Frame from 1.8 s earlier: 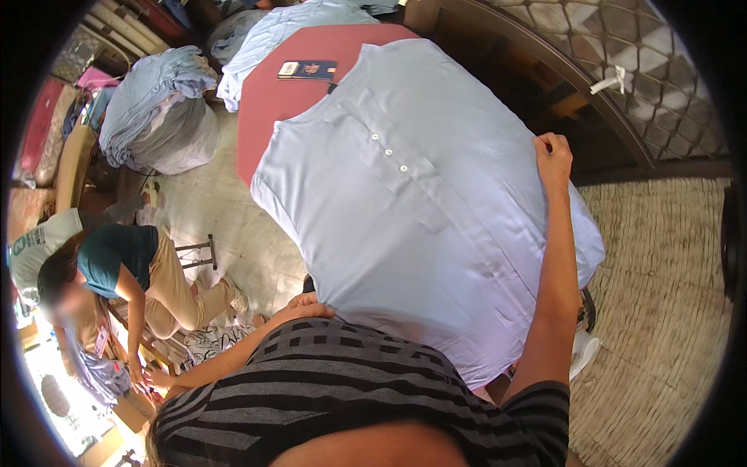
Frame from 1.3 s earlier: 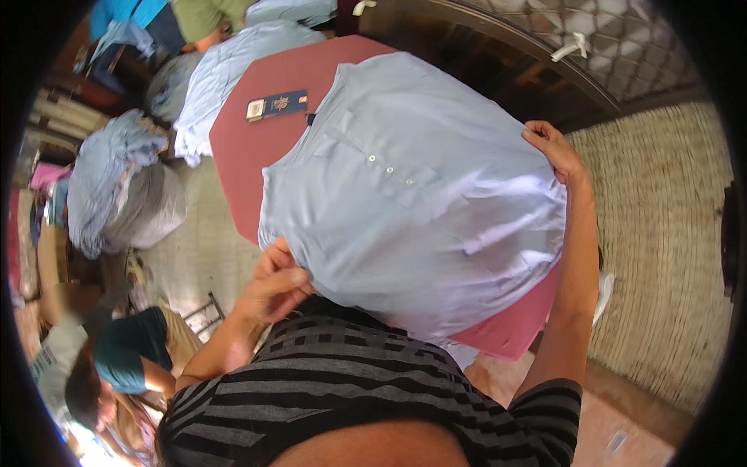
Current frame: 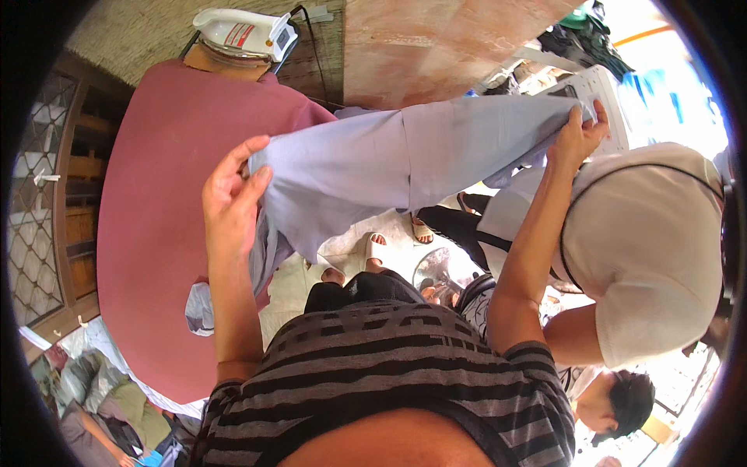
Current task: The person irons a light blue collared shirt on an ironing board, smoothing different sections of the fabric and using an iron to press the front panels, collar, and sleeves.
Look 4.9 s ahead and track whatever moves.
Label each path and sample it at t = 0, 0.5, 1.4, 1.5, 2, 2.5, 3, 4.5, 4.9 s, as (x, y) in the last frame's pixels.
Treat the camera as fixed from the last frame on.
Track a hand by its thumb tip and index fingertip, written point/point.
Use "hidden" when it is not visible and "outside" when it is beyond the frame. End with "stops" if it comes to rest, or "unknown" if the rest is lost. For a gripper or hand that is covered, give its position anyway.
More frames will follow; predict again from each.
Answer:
light blue buttoned shirt: (397, 161) (514, 113) (425, 93) (426, 97) (414, 110) (388, 97) (377, 117) (373, 136) (365, 136)
left hand: (269, 171)/(263, 139) (271, 143)/(269, 120) (250, 176)/(255, 163) (252, 189)/(258, 176) (283, 176)/(275, 174) (297, 178)/(295, 174) (283, 157)/(279, 150) (346, 204)/(332, 187) (384, 217)/(383, 194)
right hand: (573, 105)/(592, 102) (561, 116)/(573, 107) (552, 135)/(565, 124) (551, 142)/(563, 131) (525, 108)/(531, 97) (515, 140)/(521, 132) (469, 133)/(471, 128) (419, 148)/(420, 136) (376, 126)/(374, 120)

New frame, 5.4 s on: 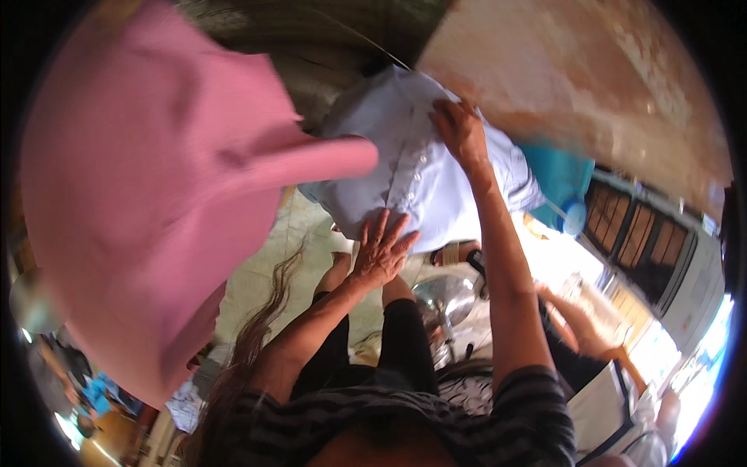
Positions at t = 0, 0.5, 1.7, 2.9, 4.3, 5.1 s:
light blue buttoned shirt: (418, 161) (325, 280) stops
light blue buttoned shirt: hidden (120, 362) (103, 350) (68, 300) (63, 333) (64, 339)
left hand: (404, 260)/(418, 234) (390, 266)/(396, 238) (87, 348)/(84, 348) (119, 349)/(107, 344) (112, 354)/(116, 353) (108, 331)/(105, 332)
right hand: (437, 115)/(441, 106) (444, 140)/(447, 113) (83, 303)/(78, 300) (79, 254)/(61, 232) unknown

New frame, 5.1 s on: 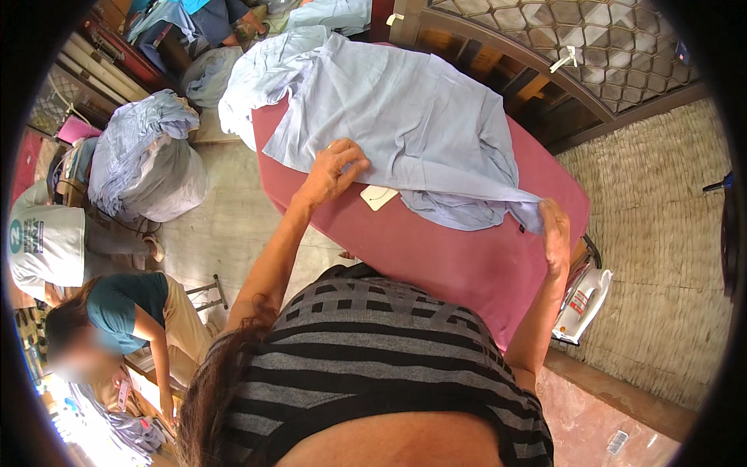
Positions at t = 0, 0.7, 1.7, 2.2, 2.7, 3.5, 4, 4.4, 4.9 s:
light blue buttoned shirt: (391, 128) (416, 130) hidden hidden (130, 75) (443, 186) (419, 177) (414, 170) (419, 179)
right hand: (542, 200)/(537, 210) (537, 220)/(533, 214) unknown

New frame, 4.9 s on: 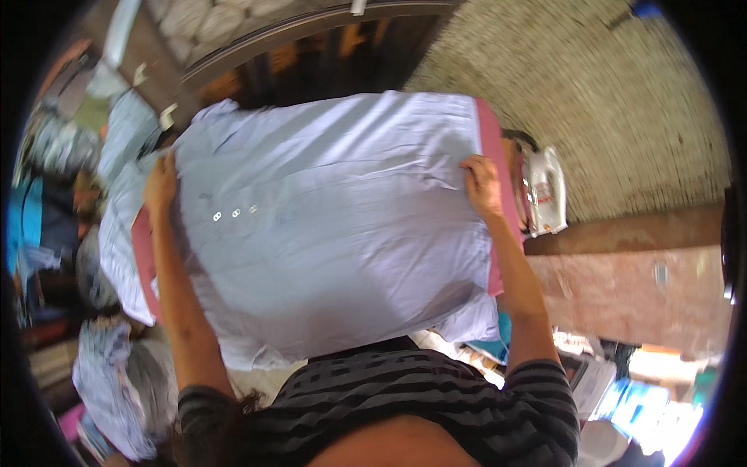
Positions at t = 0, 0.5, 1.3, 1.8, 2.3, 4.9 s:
light blue buttoned shirt: (333, 222) (372, 207) (406, 200) stops
left hand: (182, 146)/(176, 146) (176, 147)/(171, 147) (162, 158)/(157, 153) (159, 157)/(153, 146) (155, 164)/(149, 154) (430, 158)/(438, 129)
right hand: (477, 177)/(471, 169) (480, 187)/(480, 179) (465, 298)/(455, 288) (464, 309)/(455, 300) (465, 309)/(454, 302) (443, 316)/(442, 312)

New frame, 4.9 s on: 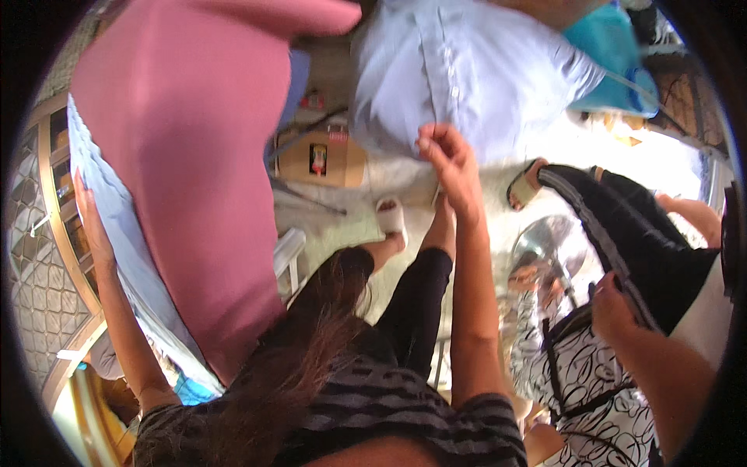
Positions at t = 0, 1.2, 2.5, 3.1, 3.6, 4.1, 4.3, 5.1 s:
brown cardboard box: (320, 158) hidden (323, 174) (312, 162) (314, 165) (313, 165) stops
left hand: (90, 190)/(80, 168) (154, 241)/(107, 209) (348, 274)/(332, 256) (334, 185)/(306, 172) (326, 201)/(315, 184) stops
right hand: (420, 141)/(420, 135) (360, 127)/(358, 111) (353, 155)/(352, 148) (346, 198)/(327, 186) (354, 220)/(330, 206) (341, 177)/(332, 173) (319, 147)/(312, 140) (313, 145)/(311, 136)

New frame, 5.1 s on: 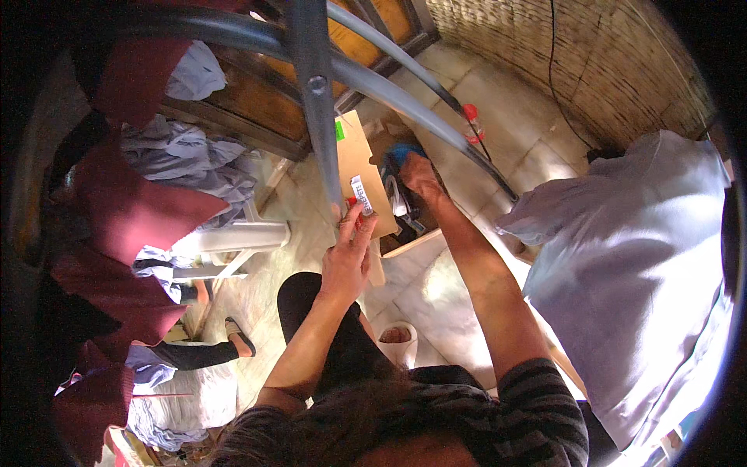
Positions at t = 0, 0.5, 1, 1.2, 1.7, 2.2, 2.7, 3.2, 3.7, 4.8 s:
light blue buttoned shirt: (218, 55) (218, 55) (218, 55) (218, 55) (218, 55) (218, 55) (218, 55) (218, 55) (218, 55) (192, 90)
brown cardboard box: (385, 189) (380, 196) (395, 204) (398, 209) (398, 209) (392, 197) (393, 178) hidden hidden hidden
dark red phone case: (404, 167) (399, 168) (391, 120) (373, 146) (397, 176) (397, 174) (397, 174) hidden hidden hidden
left hand: (363, 249)/(374, 215) (360, 252)/(370, 221) (413, 274)/(408, 230) (411, 292)/(412, 259) (410, 288)/(415, 256) (407, 257)/(428, 234) (414, 246)/(423, 224) outside/(542, 462) unknown
right hand: (399, 168)/(406, 158) (405, 184)/(411, 169) (412, 150)/(410, 124) (398, 157)/(399, 134) (406, 177)/(413, 158) (435, 219)/(449, 191) (420, 227)/(441, 197) (458, 309)/(460, 284) unknown

